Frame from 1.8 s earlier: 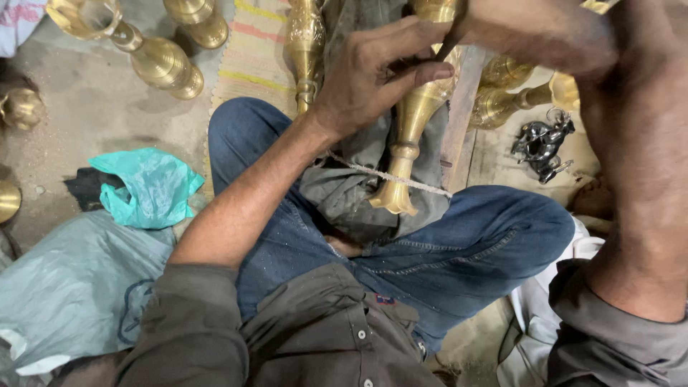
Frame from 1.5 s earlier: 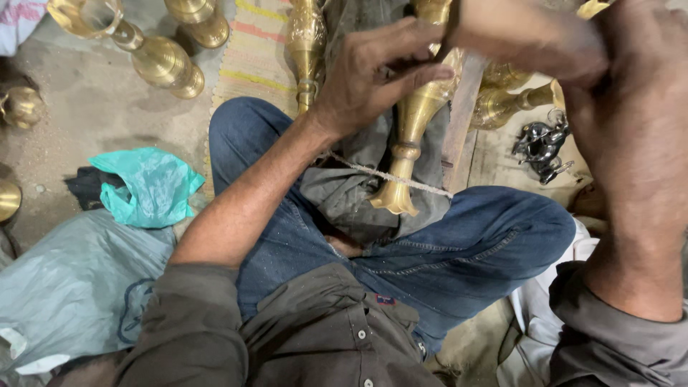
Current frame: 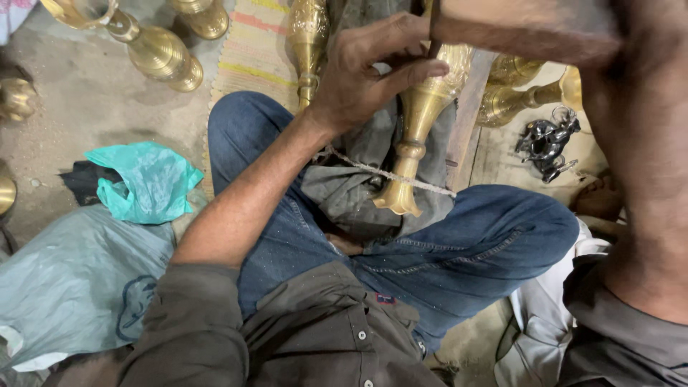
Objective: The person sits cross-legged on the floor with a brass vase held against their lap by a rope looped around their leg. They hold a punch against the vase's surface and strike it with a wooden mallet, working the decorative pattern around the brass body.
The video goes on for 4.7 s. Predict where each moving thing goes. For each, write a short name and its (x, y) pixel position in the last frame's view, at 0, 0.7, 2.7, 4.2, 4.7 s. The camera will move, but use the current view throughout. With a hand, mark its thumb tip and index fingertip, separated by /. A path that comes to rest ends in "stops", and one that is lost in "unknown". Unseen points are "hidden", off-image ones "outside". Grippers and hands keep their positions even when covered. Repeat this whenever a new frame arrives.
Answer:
dark metal punch: (434, 47) (428, 38) (483, 55) (481, 61) (480, 61)
wooden mallet: (532, 28) (603, 19) (525, 26) (581, 67) (588, 72)
left hand: (441, 73)/(447, 33) (432, 73)/(437, 42) (474, 79)/(486, 40) (463, 89)/(478, 52) (461, 87)/(477, 52)
right hand: (596, 68)/(619, 38) (587, 41)/(589, 25) (499, 8)/outside (545, 87)/(591, 63) (548, 92)/(576, 85)

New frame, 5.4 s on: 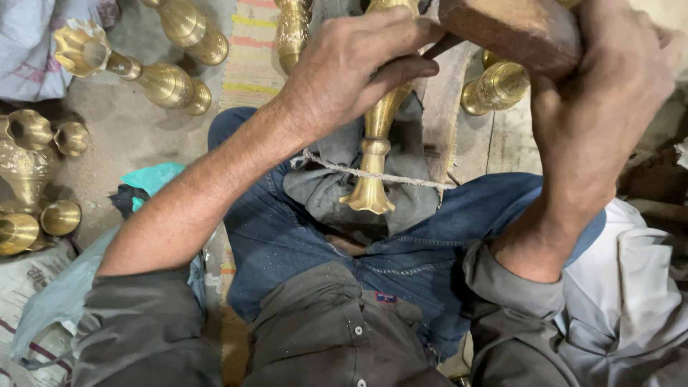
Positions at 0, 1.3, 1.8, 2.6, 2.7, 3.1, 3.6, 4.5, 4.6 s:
dark metal punch: (439, 47) (443, 37) (438, 35) (437, 36) (430, 38) (435, 27) (421, 38) (414, 28) (410, 30)
wooden mallet: (521, 32) (545, 19) (616, 20) (594, 10) (519, 19) (601, 15) (512, 15) (562, 3) (510, 3)
left hand: (426, 75)/(434, 34) (426, 70)/(432, 29) (426, 68)/(440, 22) (426, 72)/(436, 26) (426, 66)/(437, 22) (425, 63)/(427, 15) (423, 63)/(424, 22) (412, 66)/(422, 18) (407, 68)/(416, 29)
right hand: (560, 67)/(579, 33) (580, 71)/(605, 41) (566, 70)/(596, 15) (585, 64)/(597, 26) (575, 60)/(584, 27) (581, 58)/(614, 29) (578, 53)/(589, 10) (564, 50)/outside (569, 50)/(585, 5)

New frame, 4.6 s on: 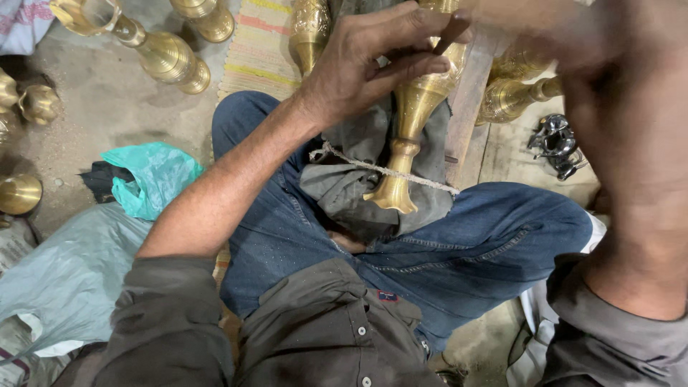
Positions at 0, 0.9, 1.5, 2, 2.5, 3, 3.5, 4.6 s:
engraved brass vase: (420, 95) (420, 95) (420, 95) (420, 95) (424, 84) (413, 107) (407, 96) (418, 98)
dark metal punch: (448, 35) (429, 50) (417, 45) (407, 40) (297, 13) (504, 41) (471, 27) (492, 42)
wooden mallet: (543, 24) (523, 32) (500, 32) (504, 9) (526, 25) (545, 39) (461, 100) (576, 64)
left hand: (439, 72)/(456, 35) (431, 72)/(439, 31) (423, 70)/(425, 40) (410, 63)/(414, 38) (325, 32)/(317, 8) (488, 75)/(508, 26) (446, 58)/(466, 18) (463, 74)/(487, 32)
right hand: (591, 74)/(614, 36) (590, 65)/(603, 32) (570, 73)/(582, 51) (524, 22)/(541, 27) outside (512, 41)/(532, 38) (423, 100)/(424, 81) (559, 98)/(597, 76)

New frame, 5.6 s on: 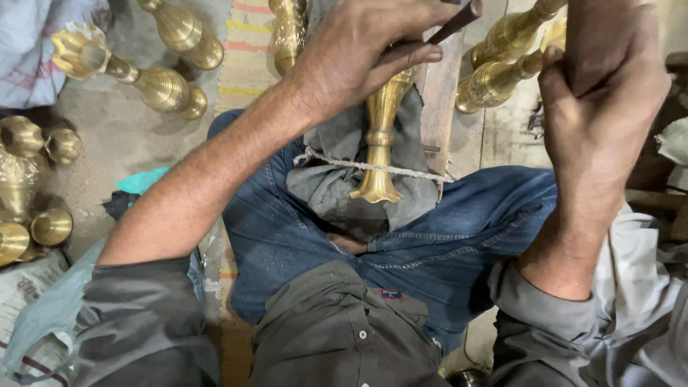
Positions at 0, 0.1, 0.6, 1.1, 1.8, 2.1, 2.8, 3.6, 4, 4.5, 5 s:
dark metal punch: (451, 26) (447, 28) (448, 27) (443, 24) (435, 28) (433, 21) (430, 18) (419, 21) (418, 19) (410, 19) (400, 30)
wooden mallet: (602, 41) (535, 34) (596, 35) (527, 30) (527, 26) (593, 30) (531, 15) outside outside outside outside
left hand: (429, 57)/(452, 8) (429, 59)/(442, 13) (427, 64)/(446, 15) (431, 59)/(437, 13) (418, 59)/(424, 19) (415, 52)/(427, 11) (413, 53)/(418, 6) (415, 59)/(418, 14) (408, 57)/(419, 14) (398, 56)/(404, 13) (402, 58)/(405, 26)
right hand: (566, 93)/(590, 66) (564, 96)/(589, 66) (570, 87)/(582, 60) (557, 74)/(583, 50) (552, 68)/(580, 41) (570, 83)/(589, 35) (553, 67)/(586, 18) (558, 47)/outside (574, 47)/outside (576, 46)/(588, 6) (561, 16)/outside

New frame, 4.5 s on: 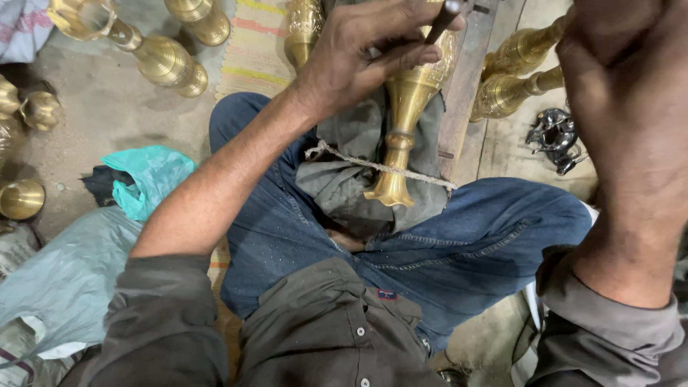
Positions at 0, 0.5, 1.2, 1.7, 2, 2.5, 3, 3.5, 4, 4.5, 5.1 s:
engraved brass vase: (413, 88) (413, 88) (413, 88) (413, 88) (413, 88) (413, 88) (413, 88) (413, 88) (414, 88) (405, 98) (401, 107)
dark metal punch: (441, 24) (427, 33) (421, 33) (417, 26) (411, 34) (406, 28) (398, 22) (394, 28) (305, 11) (459, 21) (477, 45)
wooden mallet: (615, 24) (515, 14) (509, 14) (592, 10) (505, 15) (580, 7) (558, 4) outside (513, 30) (478, 50) (540, 45)
left hand: (422, 59)/(436, 17) (425, 62)/(433, 30) (423, 61)/(428, 16) (419, 57)/(422, 15) (417, 62)/(416, 35) (411, 61)/(417, 27) (405, 58)/(406, 34) (401, 57)/(404, 30) (329, 32)/(325, 14) (445, 59)/(450, 11) (450, 74)/(467, 40)
right hand: (599, 72)/(619, 35) (590, 41)/(600, 12) (588, 48)/(581, 26) (573, 32)/(567, 43) (571, 28)/(571, 29) (578, 31)/(577, 25) (564, 35)/(560, 20) (561, 22)/(560, 17) outside/(438, 7) outside/(465, 1) (529, 58)/(548, 56)

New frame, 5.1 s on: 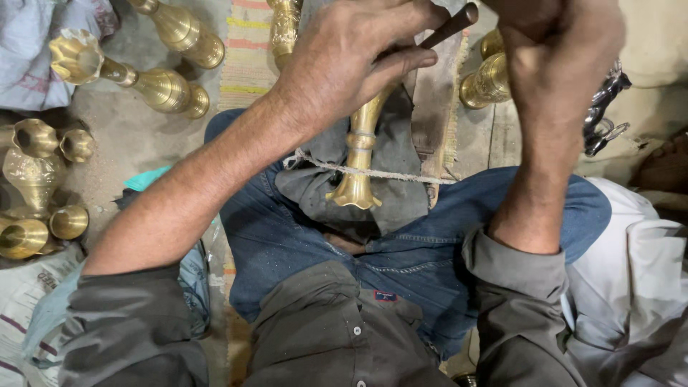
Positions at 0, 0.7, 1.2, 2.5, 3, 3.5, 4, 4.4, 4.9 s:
dark metal punch: (446, 29) (443, 32) (446, 31) (439, 27) (433, 36) (434, 35) (428, 32) (424, 30) (419, 24)
wooden mallet: (532, 16) (564, 13) (574, 14) (579, 13) (505, 14) (588, 15) (581, 13) (585, 14) (515, 3)
left hand: (423, 64)/(433, 25) (423, 66)/(430, 21) (424, 65)/(431, 24) (419, 63)/(425, 20) (416, 67)/(419, 27) (412, 67)/(415, 26) (410, 67)/(416, 28) (408, 64)/(414, 18) (415, 54)/(412, 10)
right hand: (523, 32)/(541, 27) (533, 35)/(554, 20) (535, 24)/(569, 16) (538, 43)/outside (543, 40)/(563, 30) (542, 37)/outside (534, 40)/outside (539, 48)/(554, 3) (577, 39)/outside

